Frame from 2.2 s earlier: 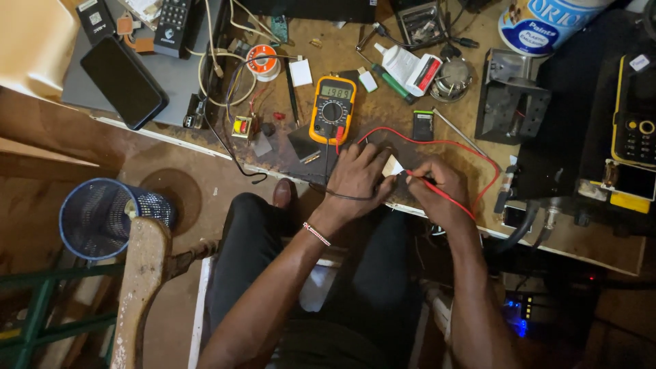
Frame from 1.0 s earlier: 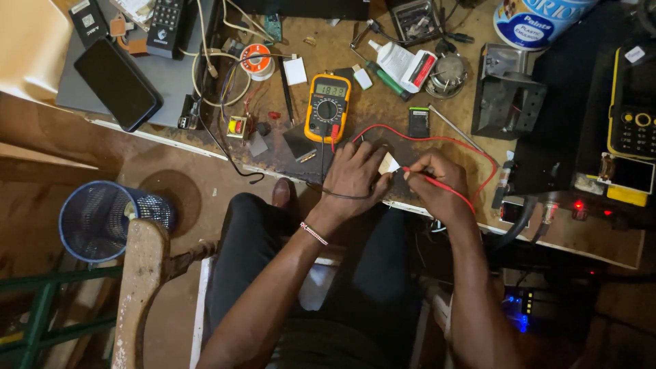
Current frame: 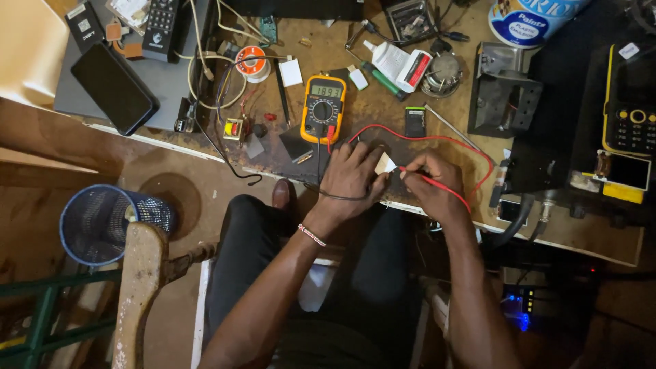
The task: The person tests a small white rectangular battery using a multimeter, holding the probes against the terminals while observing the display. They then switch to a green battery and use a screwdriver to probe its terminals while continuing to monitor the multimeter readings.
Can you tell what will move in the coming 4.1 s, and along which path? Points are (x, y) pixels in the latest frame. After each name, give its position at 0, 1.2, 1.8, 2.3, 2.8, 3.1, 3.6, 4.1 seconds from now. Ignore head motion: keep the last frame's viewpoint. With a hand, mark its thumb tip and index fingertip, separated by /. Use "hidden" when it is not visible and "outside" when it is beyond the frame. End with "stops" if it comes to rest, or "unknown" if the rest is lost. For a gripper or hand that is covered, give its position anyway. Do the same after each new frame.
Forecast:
left hand: (389, 175)/(385, 149) (388, 174)/(385, 151) (389, 177)/(387, 151) (388, 177)/(387, 152) (387, 177)/(386, 152) (387, 174)/(386, 152) (387, 175)/(386, 153) (386, 176)/(382, 162)

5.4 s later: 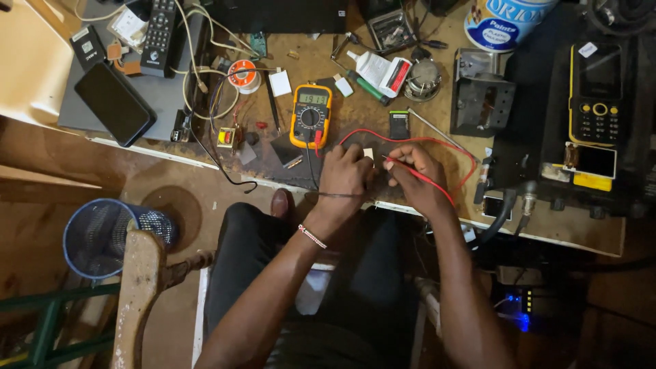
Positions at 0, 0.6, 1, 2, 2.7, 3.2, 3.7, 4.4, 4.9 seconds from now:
small white rectangular battery: (368, 155) (367, 152) (369, 150) (367, 162) (355, 153) (355, 154) (357, 155) (354, 150) (354, 150)
red multimeter probe: (408, 169) (409, 168) (408, 167) (406, 181) (400, 178) (391, 175) stops
black multimeter probe: (360, 193) hidden hidden (343, 179) (331, 180) (334, 176) (333, 177) (321, 186) (323, 183)
left hand: (376, 170)/(366, 172) (375, 167)/(369, 171) (373, 168)/(370, 166) (369, 162)/(359, 158) (344, 163)/(351, 155) (346, 160)/(356, 149) (346, 164)/(358, 150) (337, 167)/(350, 164) (345, 159)/(357, 147)
right hand: (390, 165)/(391, 157) (391, 164)/(392, 155) (390, 165)/(392, 156) (381, 166)/(375, 156) (375, 166)/(370, 153) (372, 171)/(367, 153) (371, 169)/(366, 149) (372, 168)/(367, 148) (372, 173)/(366, 156)

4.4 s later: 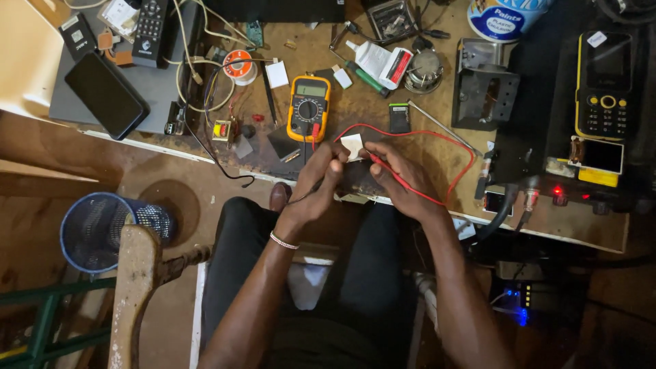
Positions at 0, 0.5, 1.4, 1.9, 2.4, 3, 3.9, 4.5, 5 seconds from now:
small white rectangular battery: (353, 147) (353, 147) (356, 150) (364, 162) (365, 165) (362, 167) (365, 167) stops
left hand: (336, 165)/(349, 161) (344, 156)/(357, 143) (347, 158)/(355, 147) (350, 160)/(362, 158) (355, 164)/(369, 155) (347, 165)/(354, 179) (351, 171)/(359, 181) (353, 173)/(359, 183) (334, 173)/(326, 162)
right hand: (372, 165)/(366, 144) (371, 170)/(365, 152) (372, 168)/(364, 156) (375, 170)/(366, 155) (370, 169)/(364, 160) (373, 167)/(364, 163) (374, 164)/(368, 158) (380, 155)/(377, 149) (379, 156)/(375, 150)

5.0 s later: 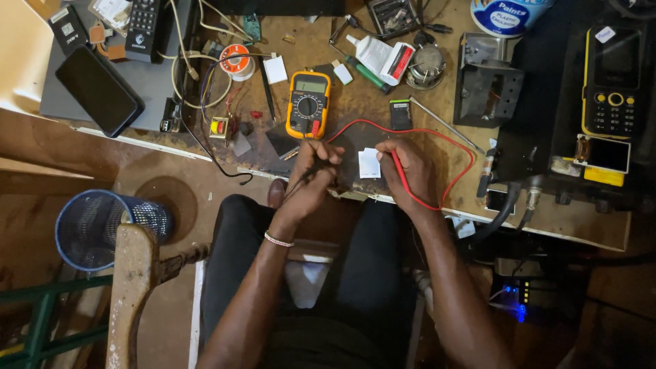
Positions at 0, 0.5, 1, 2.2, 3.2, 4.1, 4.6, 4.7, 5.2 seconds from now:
small white rectangular battery: (369, 163) (370, 162) (370, 143) stops
red multimeter probe: (399, 169) (398, 168) (415, 176) (382, 164) stops
black multimeter probe: (311, 174) (335, 175) (334, 157) (331, 140) (334, 146) stops
left hand: (335, 170)/(327, 159) (363, 174)/(361, 173) (357, 159)/(355, 160) (343, 137)/(342, 132) (347, 141)/(349, 137) stops
right hand: (381, 153)/(378, 146) (380, 153)/(377, 146) (388, 143)/(382, 141) (370, 164)/(373, 154) (368, 165)/(369, 155) stops

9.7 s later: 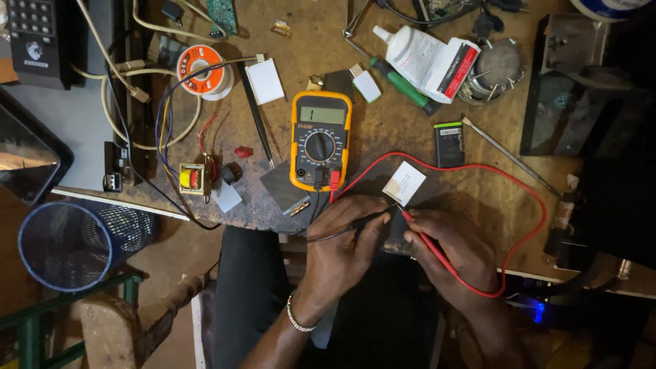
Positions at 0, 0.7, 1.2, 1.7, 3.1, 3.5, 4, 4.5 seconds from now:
small white rectangular battery: (404, 183) (404, 183) (404, 183) (404, 183) (416, 193) (408, 186) (409, 190) (412, 197)
red multimeter probe: (428, 243) (428, 242) (428, 243) (446, 241) (458, 247) (446, 239) (447, 245) (451, 253)
black multimeter probe: (363, 221) (363, 220) (364, 221) (367, 225) (356, 215) (376, 239) (382, 220) (382, 217)
left hand: (388, 216)/(385, 206) (386, 216)/(385, 207) (388, 218)/(386, 208) (392, 222)/(391, 216) (385, 227)/(376, 231) (401, 252)/(405, 243) (398, 237)/(390, 229) (398, 231)/(388, 227)
right hand: (409, 233)/(409, 222) (409, 234)/(411, 222) (410, 233)/(409, 223) (430, 230)/(432, 219) (427, 231)/(416, 220) (418, 220)/(410, 214) (424, 228)/(411, 224) (430, 234)/(414, 226)

